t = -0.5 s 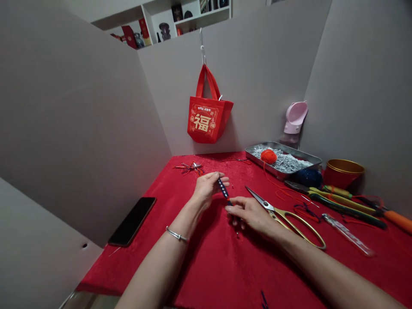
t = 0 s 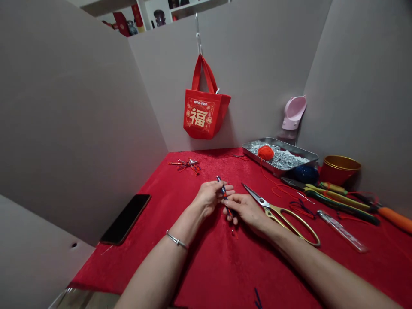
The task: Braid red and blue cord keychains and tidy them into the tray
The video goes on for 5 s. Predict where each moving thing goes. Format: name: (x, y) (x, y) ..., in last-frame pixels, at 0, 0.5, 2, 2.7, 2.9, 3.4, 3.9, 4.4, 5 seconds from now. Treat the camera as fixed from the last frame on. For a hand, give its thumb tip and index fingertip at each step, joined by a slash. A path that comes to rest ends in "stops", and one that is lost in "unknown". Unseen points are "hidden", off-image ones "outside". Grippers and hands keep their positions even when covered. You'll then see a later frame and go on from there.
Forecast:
dark blue beaded cord keychain: (225, 194) (219, 189) (239, 192) (240, 206) (237, 208) (240, 210) (236, 211) (249, 206) (258, 232)
left hand: (222, 180)/(225, 183) (215, 177)/(215, 178) (242, 191)/(242, 186) (248, 198)/(248, 195) (249, 202)/(249, 203) (248, 201)/(249, 206) (248, 191)/(249, 200) (262, 192)/(262, 202) (291, 216)/(278, 229)
right hand: (223, 202)/(226, 211) (234, 192)/(232, 194) (247, 199)/(243, 181) (246, 191)/(244, 192) (246, 193)/(244, 192) (250, 189)/(250, 191) (251, 184)/(248, 185) (335, 220)/(344, 223) (285, 231)/(275, 204)

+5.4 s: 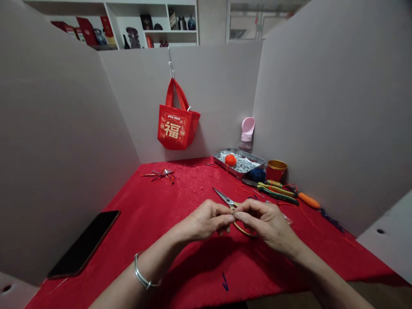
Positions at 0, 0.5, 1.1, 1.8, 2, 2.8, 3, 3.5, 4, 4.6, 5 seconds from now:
dark blue beaded cord keychain: (232, 212) (228, 201) (208, 211) (203, 207) (202, 208) (209, 191) (212, 190) (216, 187) (217, 188) (218, 190) (219, 191)
clear lighter with red button: (288, 220) (281, 213) (273, 204) (233, 187) (234, 187) (231, 192) (226, 196) (229, 198) stops
left hand: (240, 217)/(236, 231) (231, 202)/(229, 213) (221, 197)/(219, 207) (212, 193)/(220, 201) (213, 191)/(218, 200) (210, 192)/(212, 201) (212, 191)/(214, 200) (216, 187)/(213, 196) (216, 188)/(213, 197) (217, 190)/(214, 199) (218, 191)/(215, 200)

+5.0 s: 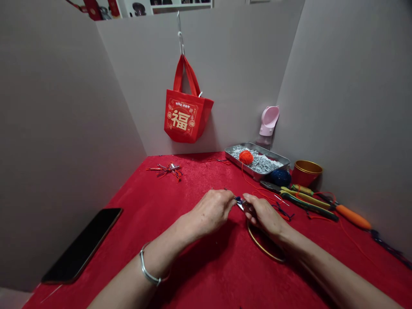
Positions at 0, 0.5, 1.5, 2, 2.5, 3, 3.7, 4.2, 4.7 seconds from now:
dark blue beaded cord keychain: (237, 200) (237, 205) (237, 204) (237, 203) (229, 193) (215, 212) (214, 210) (215, 219) (221, 216)
clear lighter with red button: (249, 209) (248, 210) (250, 209) (247, 210) (253, 195) (255, 195) (276, 205) (306, 258) hidden
left hand: (236, 200)/(232, 211) (235, 204)/(231, 215) (236, 203)/(231, 213) (235, 202)/(230, 212) (240, 197)/(239, 204) (228, 181)/(242, 202) (225, 176)/(241, 190) (225, 197)/(233, 188) (228, 199)/(237, 199)
right hand: (245, 194)/(248, 212) (243, 194)/(251, 216) (244, 191)/(255, 213) (241, 198)/(252, 216) (253, 185)/(253, 203) (254, 185)/(253, 205) (268, 226)/(259, 202) (305, 275)/(284, 253) (303, 225)/(303, 226)

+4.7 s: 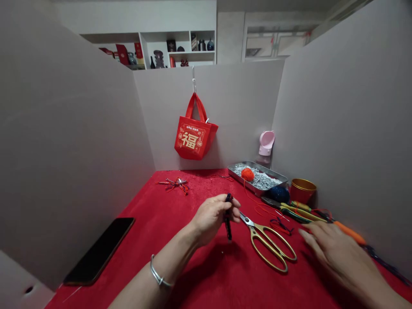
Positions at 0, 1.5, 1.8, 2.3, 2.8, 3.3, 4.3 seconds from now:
dark blue beaded cord keychain: (228, 218) (227, 240) (226, 227) (216, 228) (221, 214) (222, 213) (226, 232)
left hand: (233, 204)/(240, 205) (227, 209)/(233, 213) (225, 207)/(232, 206) (221, 208)/(225, 208) (228, 212)/(229, 219) (228, 212)/(229, 222) (230, 219)/(235, 227)
right hand: (299, 234)/(301, 236) (231, 232)/(213, 227) (241, 214)/(233, 212) (218, 200)/(219, 210) (223, 200)/(227, 212) (223, 201)/(227, 213) (228, 199)/(229, 208)

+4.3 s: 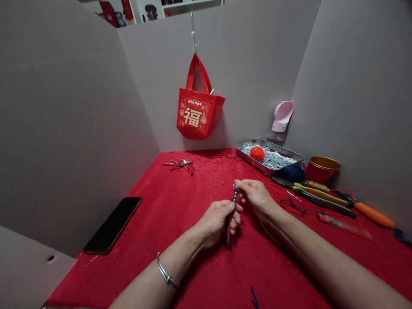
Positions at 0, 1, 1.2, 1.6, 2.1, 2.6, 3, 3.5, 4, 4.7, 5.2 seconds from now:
dark blue beaded cord keychain: (232, 213) (236, 205) (236, 205) (232, 212) (226, 214) (213, 205) (210, 196) (213, 194) (216, 186) (223, 191) (222, 195)
red and blue beaded cord keychain: hidden hidden hidden hidden hidden hidden (176, 163) (182, 162) (199, 171) (206, 193) (207, 196)
left hand: (237, 200)/(242, 209) (239, 209)/(243, 212) (239, 207)/(239, 213) (238, 194)/(241, 198) (237, 194)/(237, 201) (219, 178)/(222, 184) (209, 170)/(212, 176) (183, 163)/(186, 162) (201, 172)/(201, 169) (212, 197)/(211, 189) (209, 193)/(217, 192)
right hand: (234, 180)/(236, 189) (241, 174)/(243, 181) (241, 174)/(242, 182) (233, 177)/(234, 188) (227, 186)/(226, 186) (221, 172)/(216, 176) (205, 182)/(207, 182) (207, 185)/(210, 188) (213, 177)/(213, 177) (210, 176)/(212, 179) (209, 177)/(211, 184)

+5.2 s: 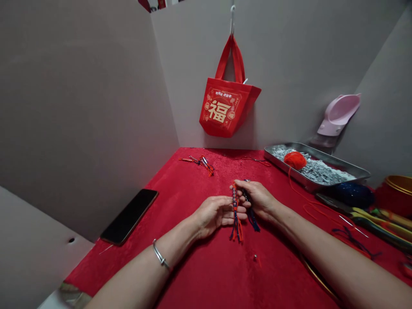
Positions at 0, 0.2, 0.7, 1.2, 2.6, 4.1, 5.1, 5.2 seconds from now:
dark blue beaded cord keychain: (250, 207) (247, 214) (241, 209) (239, 210) (249, 214) (224, 202) (212, 194) (212, 194)
red and blue beaded cord keychain: (235, 209) (232, 213) (222, 207) (222, 204) (219, 214) (189, 166) stops
left hand: (235, 203)/(244, 203) (239, 205)/(241, 206) (229, 195)/(228, 199) (225, 195)/(223, 194) (226, 198)/(226, 202) (217, 184)/(220, 185) (206, 184)/(209, 179) (205, 179)/(209, 179)
right hand: (234, 182)/(236, 191) (228, 191)/(234, 199) (231, 200)/(233, 192) (228, 200)/(227, 194) (232, 188)/(235, 191) (220, 201)/(222, 205) (218, 208)/(223, 215) (218, 208)/(223, 215)

